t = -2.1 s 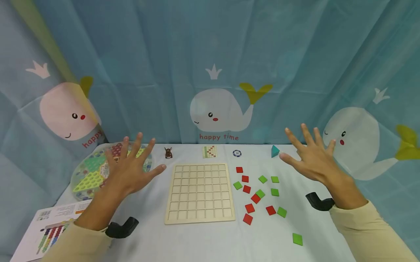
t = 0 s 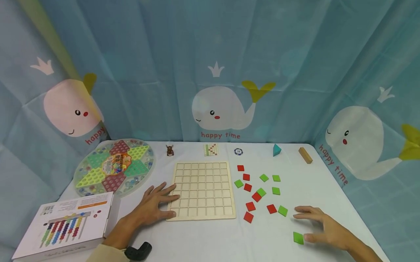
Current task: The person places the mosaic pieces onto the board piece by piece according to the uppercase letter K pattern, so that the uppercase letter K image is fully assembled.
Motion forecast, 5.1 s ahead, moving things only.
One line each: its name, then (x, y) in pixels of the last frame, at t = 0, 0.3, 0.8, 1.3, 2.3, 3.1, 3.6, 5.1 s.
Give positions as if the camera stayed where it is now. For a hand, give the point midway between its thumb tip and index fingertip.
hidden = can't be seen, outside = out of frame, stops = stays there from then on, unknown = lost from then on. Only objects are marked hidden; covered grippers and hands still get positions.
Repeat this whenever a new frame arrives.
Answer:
green square mosaic tile: (299, 238) (299, 238) (298, 226) (291, 203) (245, 169) (203, 160) (191, 162) (186, 166)
right hand: (296, 229) (297, 242) (296, 230) (290, 206) (244, 171) (200, 161) (187, 163) (200, 157)

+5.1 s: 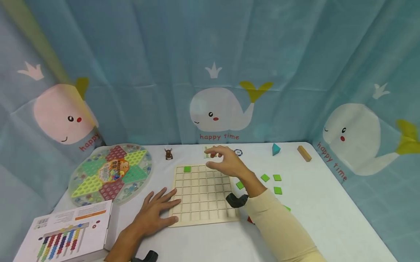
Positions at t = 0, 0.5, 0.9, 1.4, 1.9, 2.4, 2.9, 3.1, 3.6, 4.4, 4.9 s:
green square mosaic tile: (240, 185) (240, 185) (240, 185) (241, 185) (243, 177) (253, 169) (245, 166) (238, 165) (210, 167) (190, 172) (188, 175)
right hand: (201, 160) (229, 171) (237, 179) (236, 187) (239, 180) (249, 172) (241, 169) (233, 167) (205, 169) (185, 173) (182, 176)

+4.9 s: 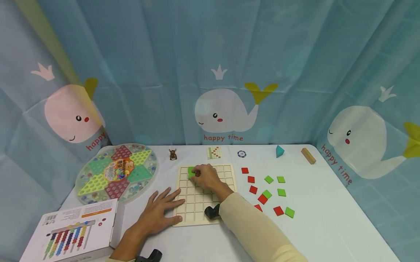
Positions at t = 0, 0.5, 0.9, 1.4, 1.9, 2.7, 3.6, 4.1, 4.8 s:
green square mosaic tile: (268, 179) (268, 179) (268, 179) (268, 179) (268, 179) (268, 179) (269, 179) (272, 173) (273, 167)
right hand: (186, 176) (185, 177) (187, 171) (206, 162) (238, 166) (264, 169) (267, 181) (271, 175) (273, 169)

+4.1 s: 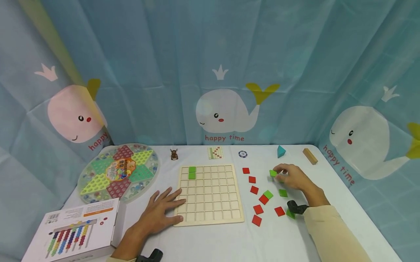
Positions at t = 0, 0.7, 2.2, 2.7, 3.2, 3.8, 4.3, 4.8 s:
green square mosaic tile: (273, 173) (274, 167) (221, 166) (207, 170) (194, 178) (192, 182) stops
right hand: (272, 175) (274, 169) (218, 169) (205, 172) (191, 180) (188, 183) (188, 181) (202, 171)

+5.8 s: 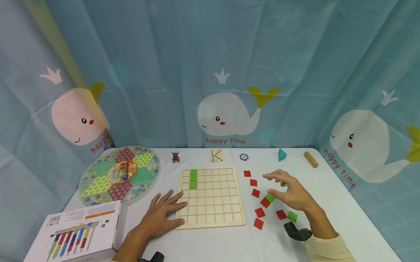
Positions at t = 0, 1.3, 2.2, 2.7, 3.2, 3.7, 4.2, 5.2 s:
green square mosaic tile: (270, 198) (270, 198) (280, 182) (268, 177) (244, 175) (219, 176) (203, 183) (193, 192)
right hand: (262, 185) (268, 199) (279, 184) (268, 181) (243, 177) (218, 179) (200, 184) (190, 195)

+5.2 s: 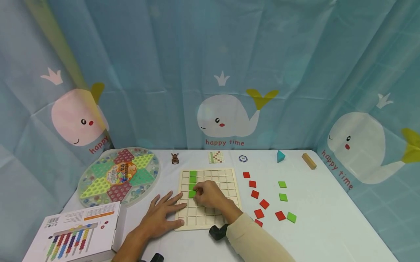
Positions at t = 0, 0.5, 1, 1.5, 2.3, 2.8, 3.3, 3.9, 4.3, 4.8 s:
green square mosaic tile: (291, 217) (291, 217) (291, 217) (291, 217) (291, 217) (291, 217) (288, 215) (287, 214) (290, 206) (287, 188)
right hand: (189, 196) (189, 196) (196, 191) (223, 186) (271, 201) (287, 214) (286, 217) (284, 219) (287, 210) (284, 192)

